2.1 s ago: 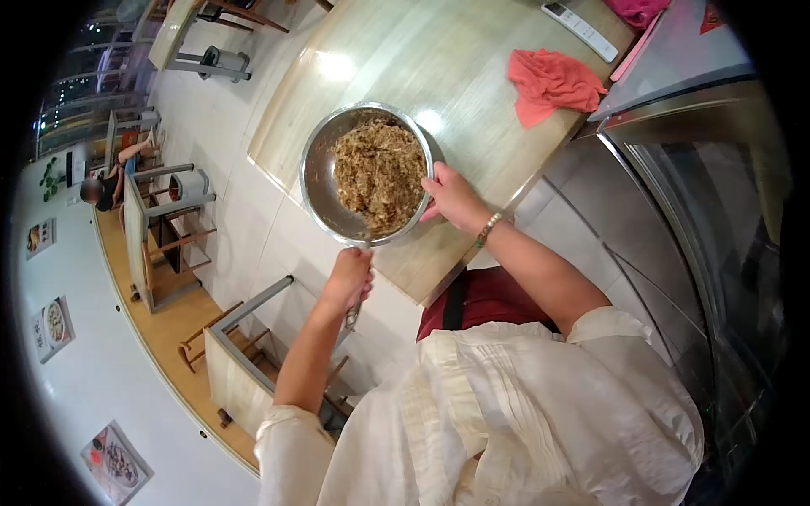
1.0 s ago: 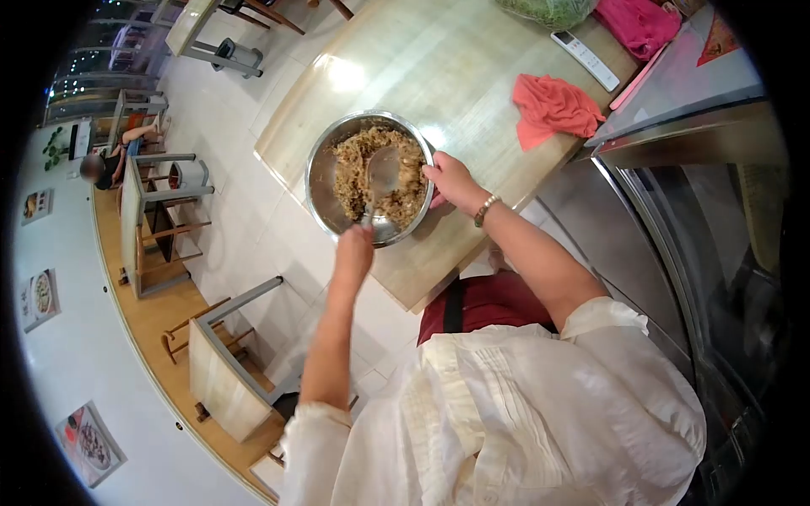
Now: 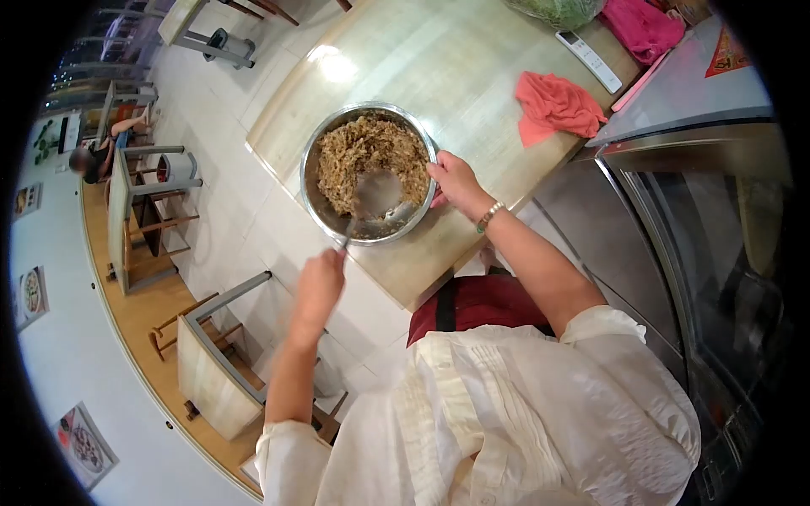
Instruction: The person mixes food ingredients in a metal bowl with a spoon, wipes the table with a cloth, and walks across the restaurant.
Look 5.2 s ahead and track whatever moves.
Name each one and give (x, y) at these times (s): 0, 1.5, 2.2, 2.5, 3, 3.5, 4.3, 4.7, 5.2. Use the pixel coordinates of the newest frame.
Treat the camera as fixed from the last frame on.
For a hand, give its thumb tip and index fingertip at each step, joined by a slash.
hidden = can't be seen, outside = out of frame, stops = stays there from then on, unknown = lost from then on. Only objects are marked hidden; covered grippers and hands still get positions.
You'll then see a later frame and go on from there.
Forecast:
large metal spoon: (352, 225) (373, 206) (342, 171) (355, 202) (332, 173) (359, 170) (361, 203) (372, 190) (321, 142)
left hand: (345, 247)/(337, 260) (368, 228)/(365, 242) (350, 204)/(344, 205) (352, 230)/(343, 220) (342, 204)/(336, 206) (350, 203)/(347, 203) (357, 219)/(353, 235) (368, 209)/(363, 226) (318, 166)/(306, 172)
right hand: (427, 164)/(432, 174) (425, 180)/(425, 187) (424, 181)/(423, 188) (425, 180)/(420, 185) (424, 180)/(419, 185) (426, 177)/(422, 185) (428, 162)/(428, 172) stops

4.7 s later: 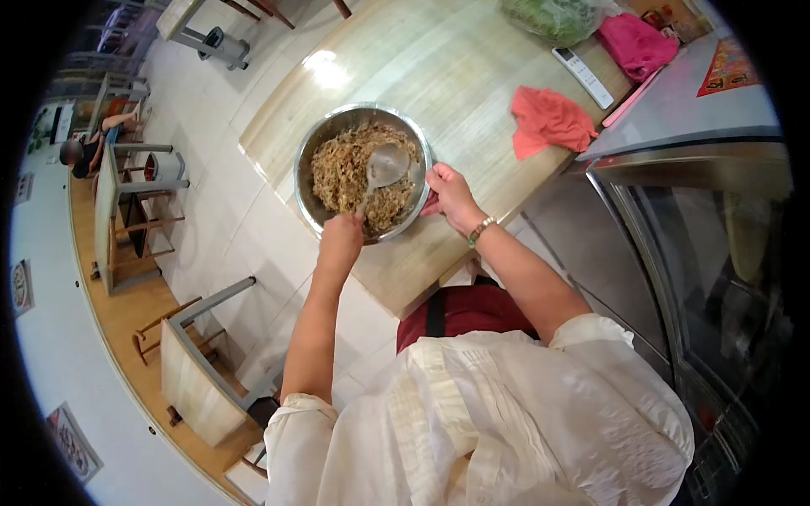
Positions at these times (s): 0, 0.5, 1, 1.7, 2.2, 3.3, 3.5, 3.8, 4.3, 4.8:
large metal spoon: (367, 197) (319, 148) (350, 222) (331, 233) (370, 222) (299, 186) (358, 175) (331, 233) (367, 212) (343, 172)
left hand: (363, 217)/(356, 234) (314, 171)/(302, 176) (352, 212)/(354, 232) (338, 270)/(333, 269) (350, 233)/(346, 257) (303, 212)/(301, 220) (345, 213)/(340, 212) (331, 262)/(326, 271) (359, 238)/(356, 245) (338, 207)/(336, 208)

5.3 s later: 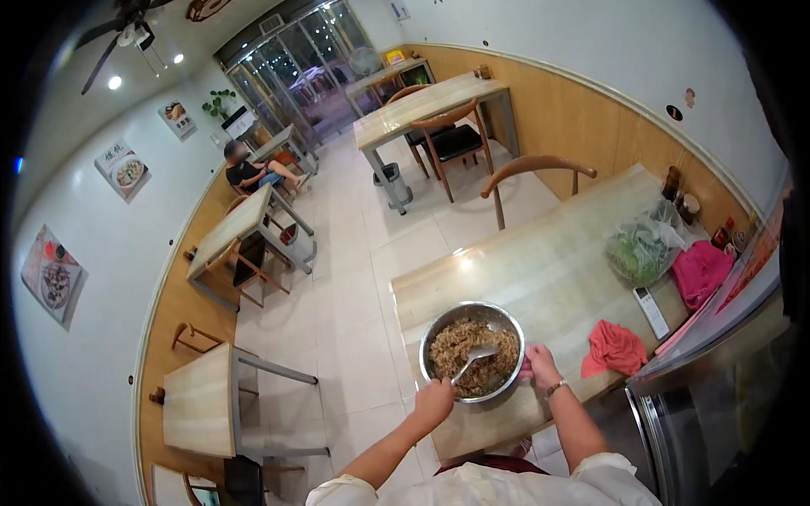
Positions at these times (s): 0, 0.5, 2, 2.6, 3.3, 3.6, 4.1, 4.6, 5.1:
large metal spoon: (462, 369) (453, 369) (457, 336) (454, 407) (447, 394) (443, 391) (445, 391) (435, 375) (435, 379)
left hand: (453, 391)/(444, 389) (441, 381)/(436, 383) (442, 351)/(442, 345) (459, 406)/(453, 417) (436, 414)/(434, 403) (436, 413)/(429, 410) (439, 407)/(432, 404) (427, 388)/(418, 395) (426, 383)/(417, 388)
right hand: (522, 350)/(522, 354) (518, 376)/(519, 380) (517, 379)/(519, 384) (516, 380)/(516, 386) (505, 387)/(505, 391) (508, 378)/(505, 382) stops

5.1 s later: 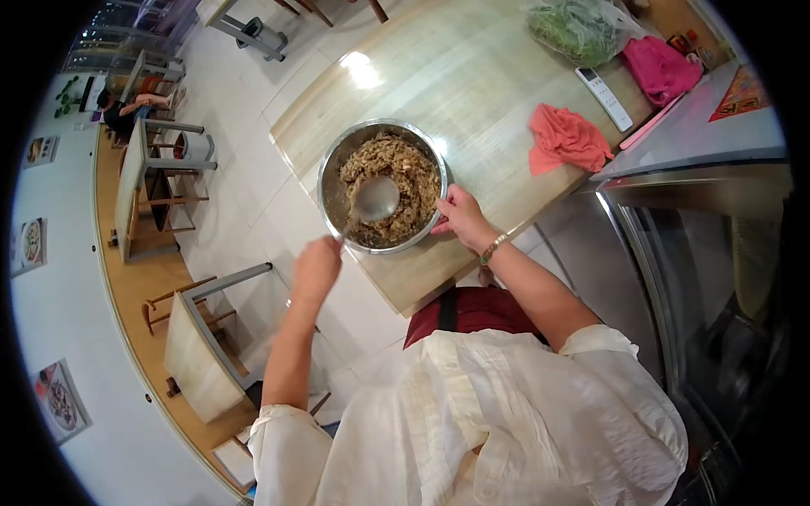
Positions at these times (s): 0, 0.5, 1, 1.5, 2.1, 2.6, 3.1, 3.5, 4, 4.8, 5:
large metal spoon: (349, 226) (368, 238) (369, 236) (377, 239) (318, 216) (348, 230) (353, 220) (355, 215) (381, 243) (377, 244) (383, 250)
left hand: (339, 237)/(334, 245) (354, 253)/(352, 258) (361, 265)/(361, 267) (378, 265)/(372, 272) (317, 238)/(315, 243) (340, 258)/(334, 251) (349, 246)/(347, 255) (361, 245)/(361, 252) (364, 265)/(357, 270) (381, 250)/(378, 262) (388, 249)/(388, 268)

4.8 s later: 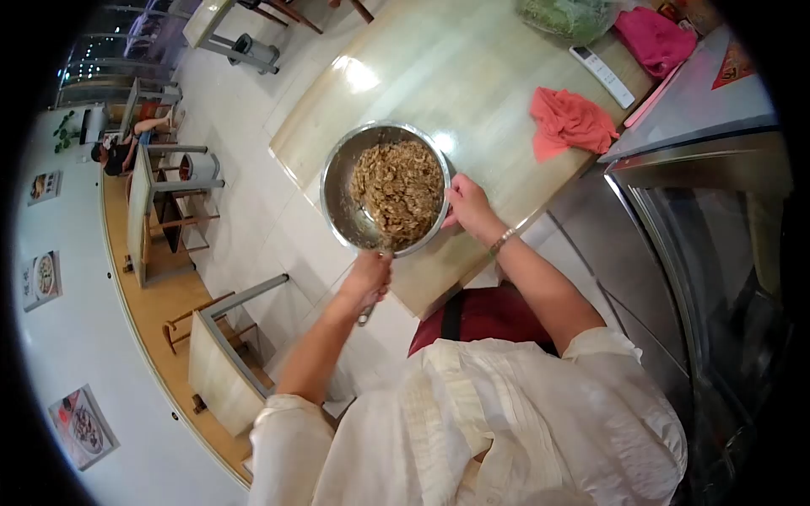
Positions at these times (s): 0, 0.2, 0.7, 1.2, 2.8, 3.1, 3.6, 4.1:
metal mixing bowl with meat filling: (385, 188) (383, 190) (383, 193) (383, 196) (383, 164) (383, 164) hidden hidden
large metal spoon: (383, 249) (390, 256) (367, 242) (393, 206) hidden hidden hidden hidden
left hand: (388, 256)/(386, 268) (395, 254)/(396, 273) (372, 251)/(378, 267) (412, 234)/(404, 229) (202, 277)/(203, 273) (198, 269)/(200, 269) (161, 184)/(161, 185) (161, 142)/(163, 144)
right hand: (446, 189)/(449, 195) (451, 192)/(450, 197) (447, 191)/(450, 193) (446, 191)/(450, 194) (371, 50)/(389, 42) (204, 124)/(209, 124) (208, 111)/(211, 111) (203, 72)/(207, 70)

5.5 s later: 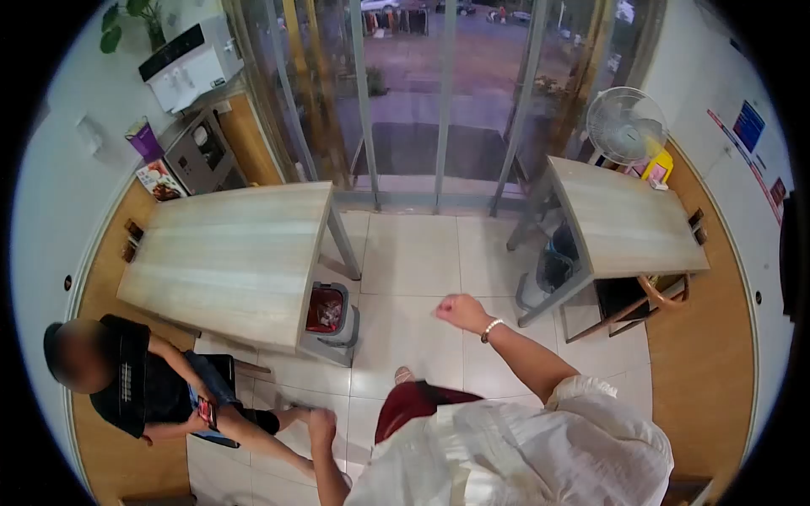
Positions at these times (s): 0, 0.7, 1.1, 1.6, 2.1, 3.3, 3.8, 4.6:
left hand: (331, 413)/(328, 415) (309, 203)/(304, 206) (281, 190)/(281, 199) (271, 199)/(274, 207) (268, 205)/(275, 208) (271, 174)/(276, 183) (317, 181)/(318, 189) (394, 342)/(395, 349)
right hand: (437, 315)/(446, 314) (419, 148)/(421, 151) (329, 127)/(332, 128) (253, 117)/(250, 116) (234, 107)/(229, 105) (275, 122)/(276, 130) (256, 162)/(263, 173) (249, 300)/(245, 310)

